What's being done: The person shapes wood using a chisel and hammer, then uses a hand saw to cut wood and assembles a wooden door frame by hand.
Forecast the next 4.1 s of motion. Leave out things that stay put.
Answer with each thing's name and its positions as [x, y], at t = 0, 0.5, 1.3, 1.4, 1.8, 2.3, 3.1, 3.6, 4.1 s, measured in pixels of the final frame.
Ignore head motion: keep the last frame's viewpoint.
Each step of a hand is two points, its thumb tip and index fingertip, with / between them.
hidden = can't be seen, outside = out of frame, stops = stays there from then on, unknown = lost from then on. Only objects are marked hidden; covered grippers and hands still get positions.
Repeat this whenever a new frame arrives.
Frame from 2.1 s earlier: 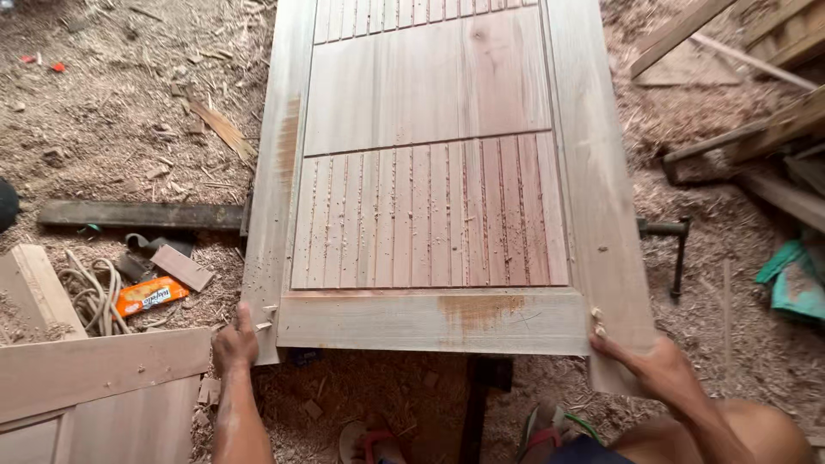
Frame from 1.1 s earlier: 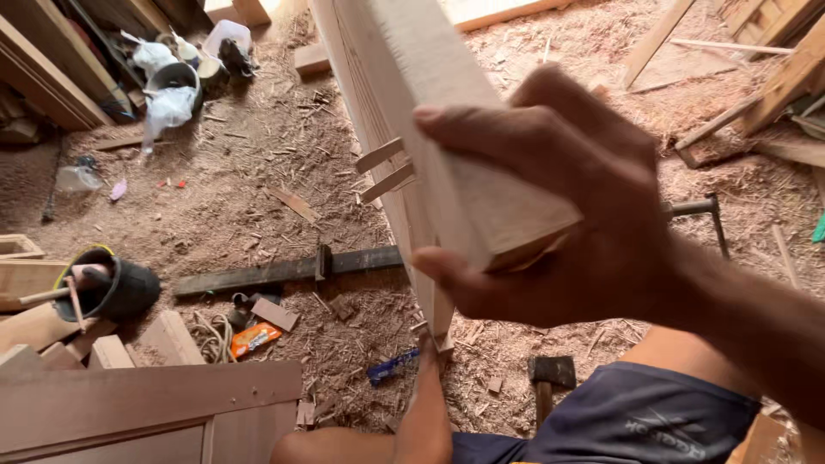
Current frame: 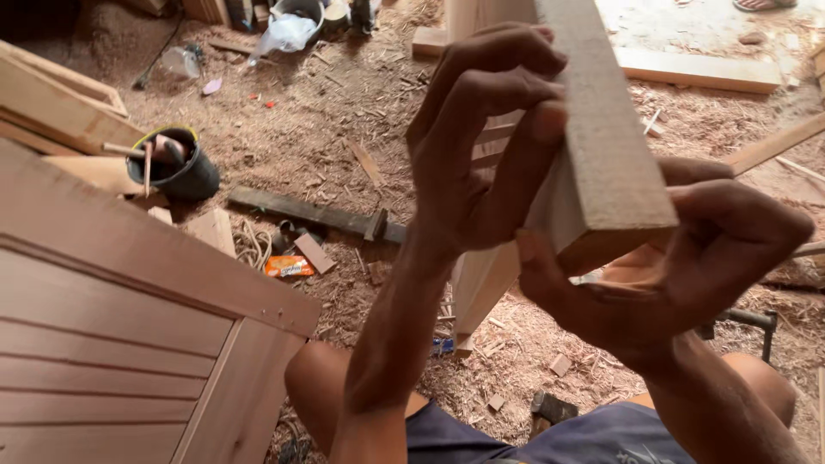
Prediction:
pale wooden panel door with protruding pegs: [541, 116] [521, 155] [557, 9] outside outside outside [494, 56] [494, 114] [495, 123]
left hand: [545, 111]/[547, 88] [545, 116]/[547, 90] [606, 166]/[587, 180] [563, 197]/[567, 207] [554, 215]/[551, 204] [513, 253]/[449, 167] [423, 257]/[351, 199] [437, 271]/[374, 213] [466, 227]/[407, 212]
right hand: [535, 235]/[668, 205] [533, 248]/[629, 203] [691, 269]/[715, 226] [751, 235]/[770, 213] outside outside outside outside unknown

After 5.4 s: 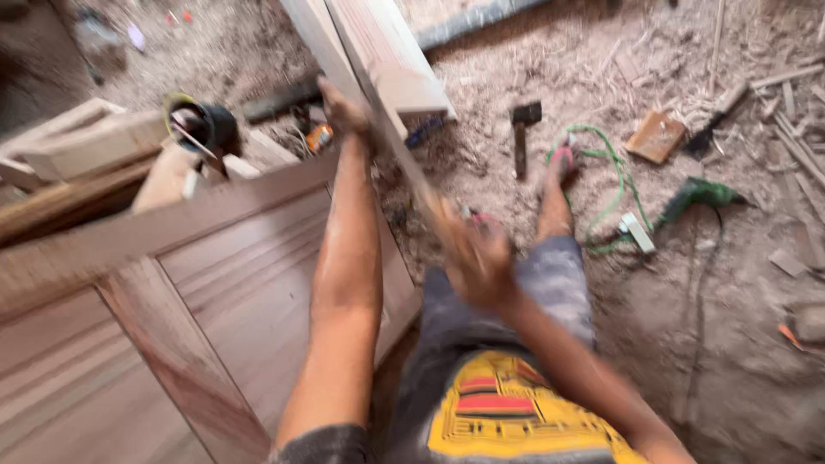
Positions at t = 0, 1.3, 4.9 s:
hand saw with wooden handle: [406, 161] [442, 95] [420, 136]
left hand: [309, 71]/[338, 57] [374, 97]/[351, 98] unknown
right hand: [451, 260]/[450, 213] [454, 119]/[451, 107] [402, 132]/[406, 116]

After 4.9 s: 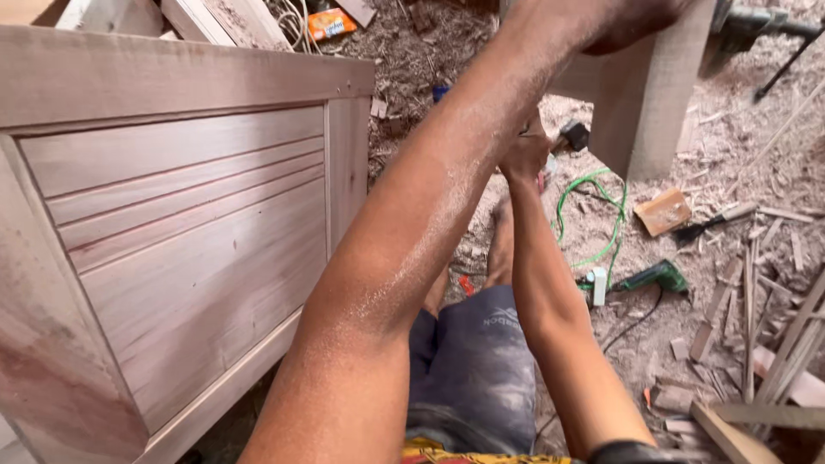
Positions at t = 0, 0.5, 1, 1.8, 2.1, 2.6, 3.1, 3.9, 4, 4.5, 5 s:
pale wooden panel door with protruding pegs: hidden [627, 82] [619, 65] outside outside outside outside outside outside outside outside
hand saw with wooden handle: [526, 126] [511, 155] [514, 148] [608, 252] [688, 289] [807, 270] outside outside outside hidden outside
right hand: [506, 108]/[520, 89] [493, 133]/[515, 111] [495, 128]/[511, 104] [610, 294]/[636, 286] [681, 323]/[712, 322] [794, 322]/[792, 321] outside outside outside outside [519, 136]/[523, 116]

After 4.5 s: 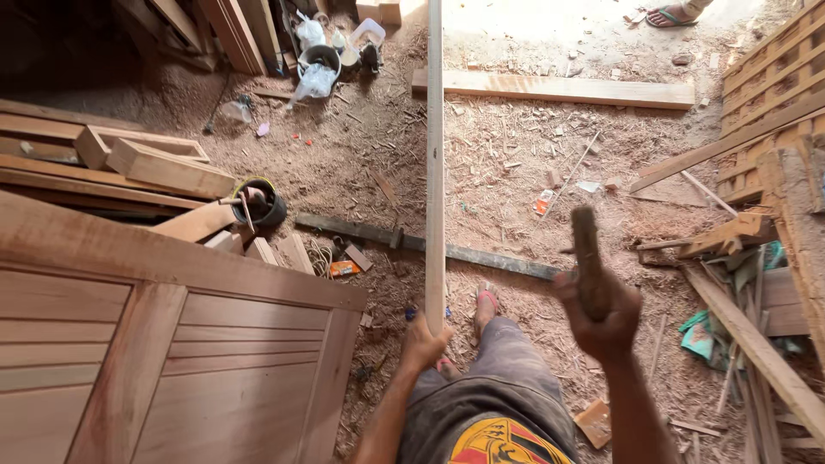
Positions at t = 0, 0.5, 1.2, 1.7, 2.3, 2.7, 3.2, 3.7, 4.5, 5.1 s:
hand saw with wooden handle: [586, 251] [401, 238] [395, 258] stops
left hand: [448, 330]/[420, 304] [449, 351]/[439, 331] [438, 342]/[438, 322] [435, 342]/[432, 312] stops
right hand: [563, 279]/[569, 286] [424, 319]/[423, 309] [413, 318]/[410, 304] [412, 310]/[410, 300] [414, 315]/[412, 302] stops

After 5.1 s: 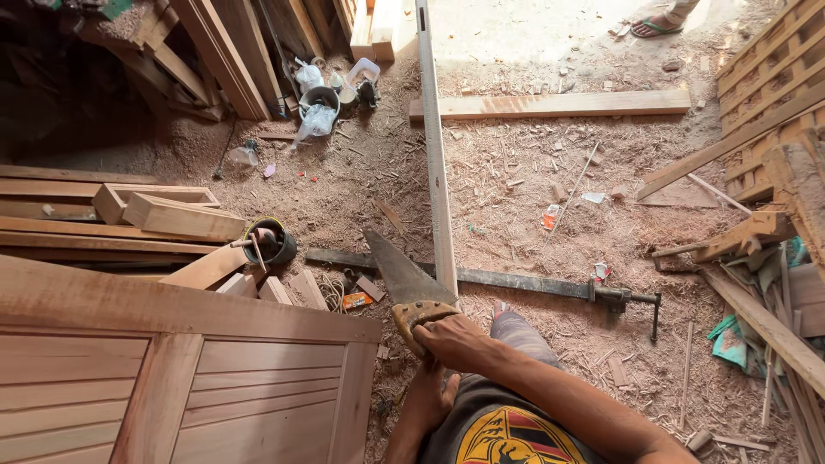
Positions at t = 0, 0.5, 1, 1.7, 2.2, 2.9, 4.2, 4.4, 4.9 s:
pale wooden panel door with protruding pegs: [434, 155] [434, 157] [435, 161] [434, 160] [434, 156] [437, 159] [448, 172] [450, 178] [453, 185]
hand saw with wooden handle: [407, 286] [407, 290] [402, 287] [403, 287] [405, 283] [405, 279] [618, 300] [669, 327] [709, 338]
left hand: [458, 377]/[451, 342] [457, 378]/[447, 345] [455, 380]/[448, 355] [454, 379]/[450, 354] [454, 382]/[451, 353] [452, 384]/[446, 363] [456, 347]/[423, 329] stops
right hand: [432, 348]/[428, 337] [433, 349]/[428, 340] [425, 351]/[424, 343] [427, 349]/[426, 343] [427, 346]/[427, 341] [429, 350]/[428, 343] [621, 350]/[623, 344] [663, 363]/[662, 350] [719, 380]/[725, 379]

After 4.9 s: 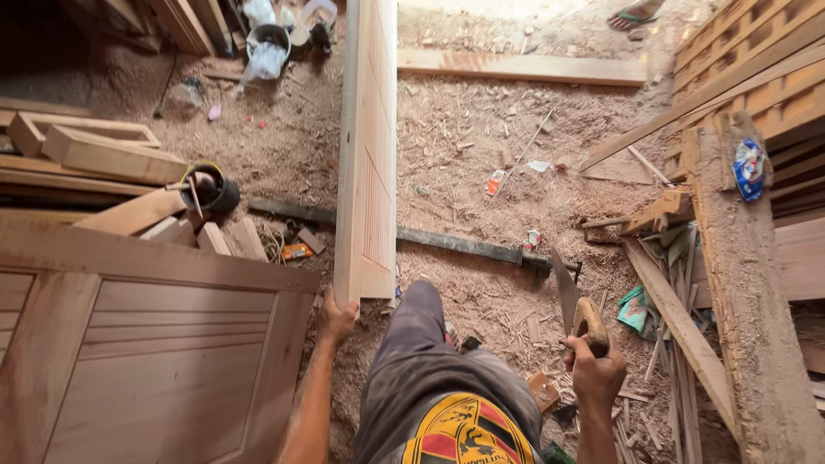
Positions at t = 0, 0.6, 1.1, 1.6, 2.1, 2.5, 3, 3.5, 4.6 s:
pale wooden panel door with protruding pegs: [369, 142] [369, 123] [368, 53] [367, 25] outside outside outside outside outside
hand saw with wooden handle: [574, 303] [557, 228] [494, 72] [473, 8] outside outside outside outside outside
left hand: [354, 304]/[329, 284] [356, 276]/[356, 282] [363, 209]/[351, 210] [364, 131]/[349, 131] [368, 51]/[351, 55] outside outside outside outside
right hand: [573, 340]/[579, 339] [558, 262]/[565, 259] [503, 105]/[511, 110] [484, 37]/[493, 40] outside outside outside outside outside

